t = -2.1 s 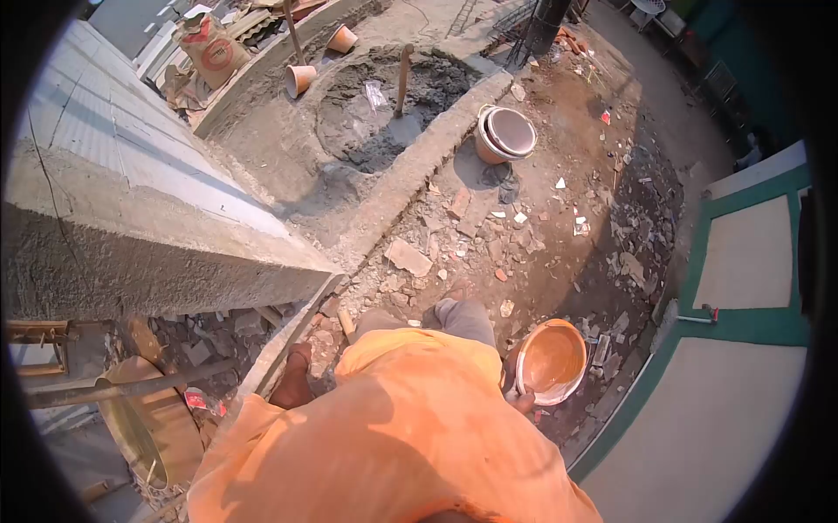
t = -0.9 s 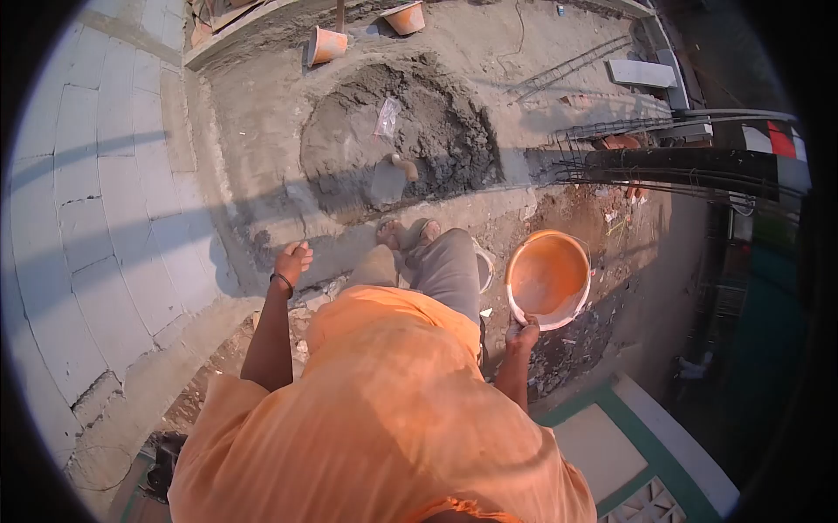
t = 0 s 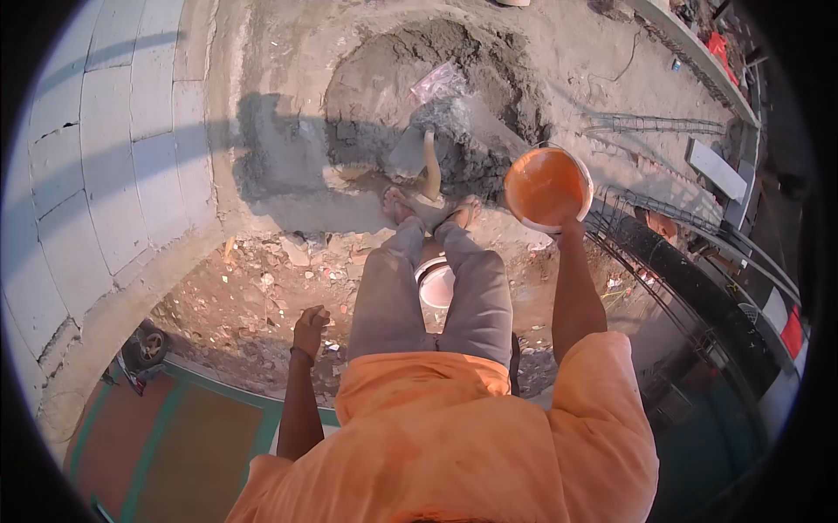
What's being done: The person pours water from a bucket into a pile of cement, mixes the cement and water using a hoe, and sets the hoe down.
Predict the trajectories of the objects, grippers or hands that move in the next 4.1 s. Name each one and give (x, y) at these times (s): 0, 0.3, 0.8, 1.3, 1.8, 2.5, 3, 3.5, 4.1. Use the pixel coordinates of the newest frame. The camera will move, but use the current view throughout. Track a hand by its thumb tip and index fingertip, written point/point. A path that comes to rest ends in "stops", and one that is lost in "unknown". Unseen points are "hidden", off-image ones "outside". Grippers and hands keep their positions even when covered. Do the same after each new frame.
orange plastic bucket: (547, 190) (550, 175) (550, 128) (598, 165) stops
hoe with wooden handle: (429, 156) (429, 156) (422, 160) (425, 157) (435, 171) (493, 118) (456, 185) (500, 103) (471, 193)
left hand: (323, 313)/(324, 307) (322, 280)/(324, 278) (427, 184)/(416, 189) (424, 180)/(413, 196) (459, 214)/(444, 213) (464, 192)/(459, 184) (447, 251)/(441, 248) (467, 197)/(462, 191) (454, 271)/(449, 267)
right hand: (566, 211)/(565, 212) (559, 206)/(559, 203) (548, 156)/(560, 132) (585, 188)/(586, 188) (478, 172)/(475, 179) (466, 90)/(472, 92) (439, 169)/(442, 170) (465, 89)/(473, 88) (455, 182)/(459, 183)

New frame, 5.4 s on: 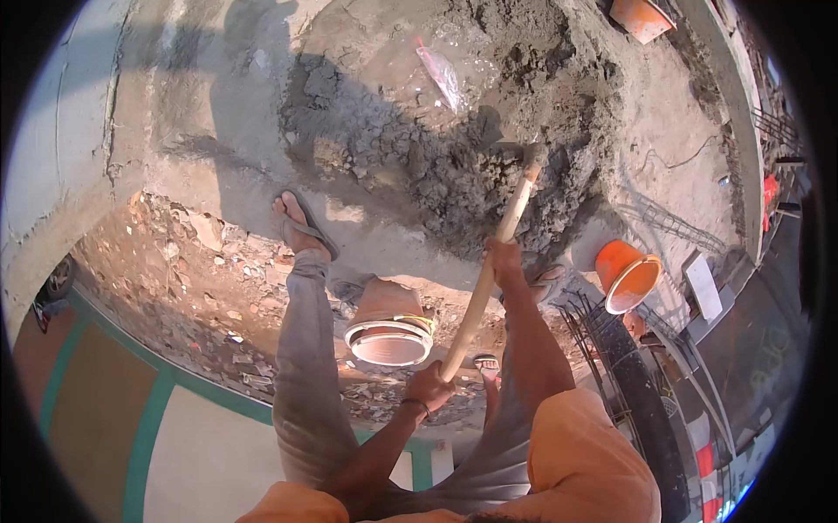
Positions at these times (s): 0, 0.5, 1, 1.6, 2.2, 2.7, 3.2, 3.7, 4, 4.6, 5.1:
hoe with wooden handle: (501, 248) (490, 226) (502, 193) (491, 237) (577, 171) (477, 242) (604, 182) (479, 223) (479, 284) (481, 282) (595, 239)
clear plastic bag with red strip: (440, 73) (440, 73) (324, 87) (222, 303) stops
left hand: (454, 381)/(443, 369) (452, 356)/(447, 342) (456, 357)/(453, 342) (460, 373)/(451, 362) (528, 286)/(520, 273) (433, 377)/(429, 362) (505, 302)/(502, 286) (462, 355)/(454, 345) (413, 421)/(407, 403) (466, 410)/(458, 401) (532, 363)/(527, 350)
right hand: (486, 239)/(491, 239) (477, 160)/(495, 145) (301, 133)/(306, 132) (476, 241)/(490, 241) (574, 146)/(576, 152) (474, 228)/(478, 233) (597, 154)/(601, 160) (475, 202)/(481, 203) (461, 282)/(472, 282) (470, 279)/(478, 275) (590, 213)/(592, 214)

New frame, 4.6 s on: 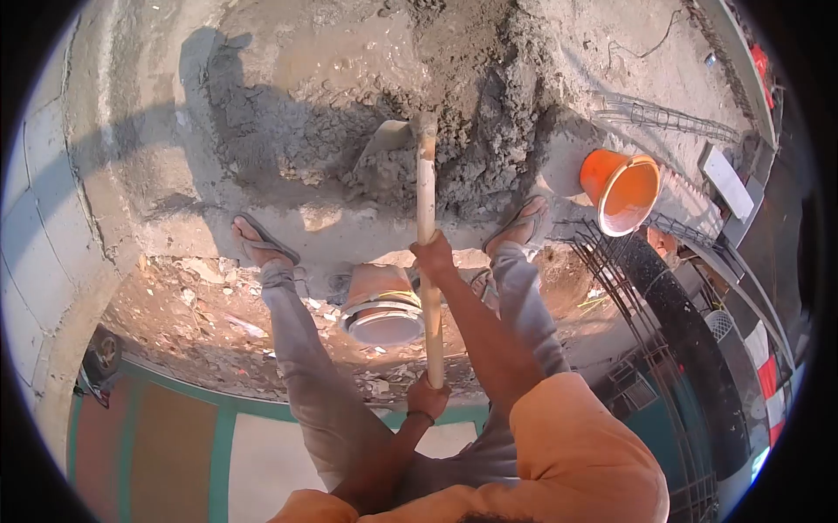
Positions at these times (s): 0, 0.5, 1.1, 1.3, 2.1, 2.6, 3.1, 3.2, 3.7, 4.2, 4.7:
hoe with wooden handle: (427, 242) (527, 155) (442, 176) (460, 5) (434, 202) outside (397, 111) (405, 130) (443, 132) (447, 87) (458, 228)
left hand: (447, 381)/(439, 372) (496, 320)/(491, 306) (395, 360)/(390, 350) (439, 209)/(434, 191) (427, 363)/(425, 349) (431, 171)/(420, 155) (464, 258)/(457, 254) (447, 291)/(442, 286) (427, 315)/(420, 304) (501, 242)/(494, 235) (418, 373)/(417, 361)
right hand: (411, 243)/(424, 236) (509, 126)/(517, 128) (393, 191)/(417, 183) outside (424, 200)/(438, 197) outside (391, 96)/(409, 82) (401, 123)/(420, 113) (401, 146)/(425, 135) (435, 75)/(448, 75) (442, 226)/(452, 225)

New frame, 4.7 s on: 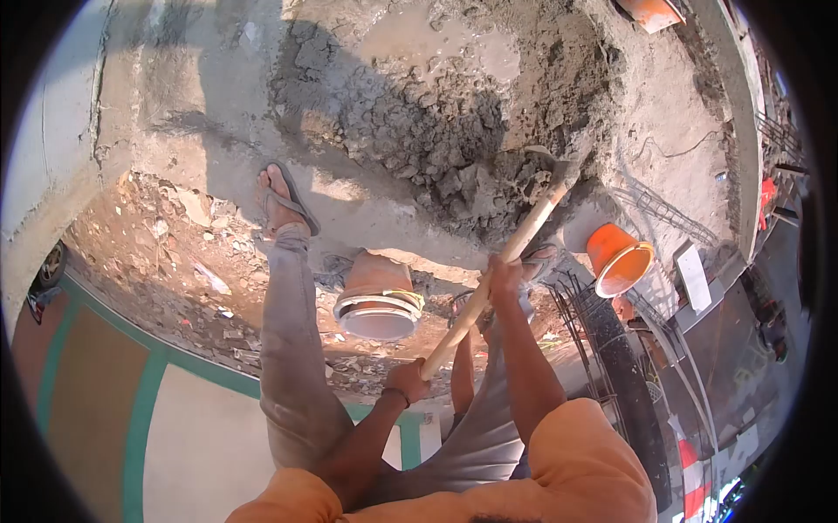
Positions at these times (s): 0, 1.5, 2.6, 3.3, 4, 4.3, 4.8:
hoe with wooden handle: (508, 258) (398, 243) (429, 165) (442, 207) (482, 213) (451, 253) (392, 297)
left hand: (434, 376)/(431, 365) (264, 284)/(267, 277) (276, 222)/(280, 206) (317, 281)/(319, 272) (480, 342)/(465, 334) (358, 369)/(350, 346) (242, 337)/(240, 331)
right hand: (494, 251)/(501, 252) (420, 223)/(422, 223) (423, 144)/(418, 150) (437, 187)/(434, 193) (473, 186)/(480, 187) (455, 214)/(456, 215) (401, 268)/(405, 268)

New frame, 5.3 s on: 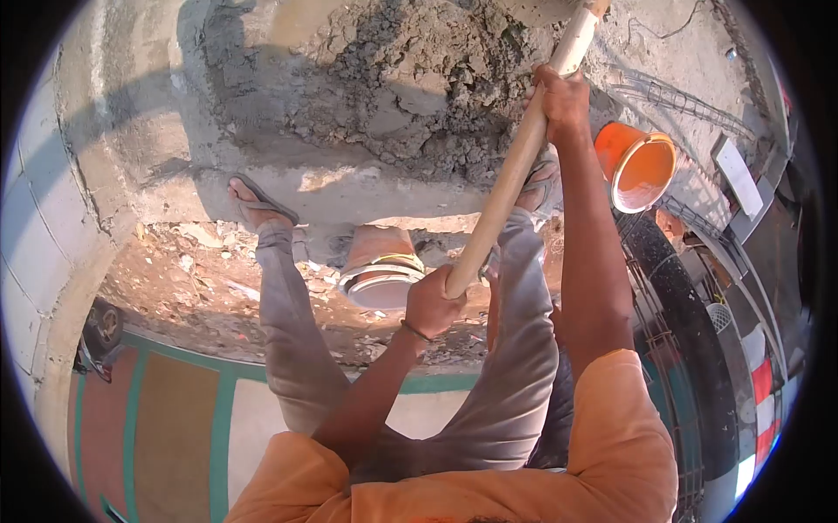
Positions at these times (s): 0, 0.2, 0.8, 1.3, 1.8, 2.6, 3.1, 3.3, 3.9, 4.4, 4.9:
hoe with wooden handle: (537, 120) (478, 137) (320, 197) (401, 153) (425, 67) (367, 183) (366, 151) (432, 135) (427, 129) (323, 183) (363, 158)
left hand: (464, 294)/(454, 276) (440, 289)/(434, 270) (214, 241)/(218, 237) (343, 315)/(333, 309) (414, 246)/(400, 233) (219, 249)/(218, 243) (287, 312)/(274, 301) (369, 316)/(354, 297) (436, 288)/(427, 273) (215, 239)/(217, 233) (330, 321)/(316, 310)
right hand: (528, 71)/(533, 77) (479, 95)/(485, 100) (341, 177)/(348, 174) (410, 112)/(418, 115) (416, 42)/(439, 41) (333, 179)/(343, 179) (379, 119)/(381, 123) (433, 95)/(442, 97) (418, 85)/(430, 87) (347, 161)/(354, 158) (379, 101)/(384, 102)

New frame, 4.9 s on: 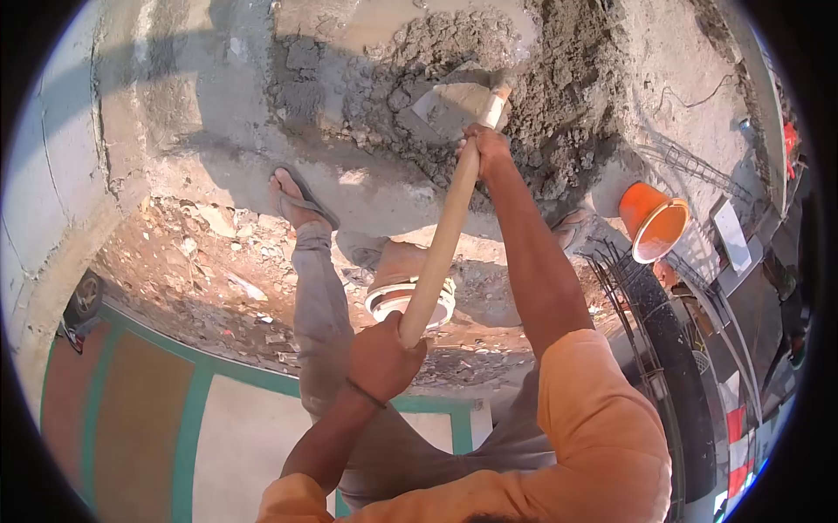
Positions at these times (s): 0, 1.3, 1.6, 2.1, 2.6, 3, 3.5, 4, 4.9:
hoe with wooden handle: (462, 183) (494, 205) (448, 230) (400, 247) (524, 68) (517, 117) (410, 196) (437, 213) (509, 177)
left hand: (417, 338)/(400, 327) (481, 347)/(462, 333) (305, 325)/(306, 306) (248, 326)/(246, 319) (505, 227)/(489, 206) (514, 276)/(495, 252) (279, 258)/(285, 248) (328, 336)/(320, 325) (482, 332)/(464, 307)
right hand: (468, 129)/(471, 130) (492, 155)/(495, 158) (486, 187)/(485, 186) (429, 207)/(433, 209) (515, 2)/(522, 5) (504, 79)/(510, 87) (442, 172)/(442, 172) (453, 180)/(452, 182) (511, 121)/(509, 124)

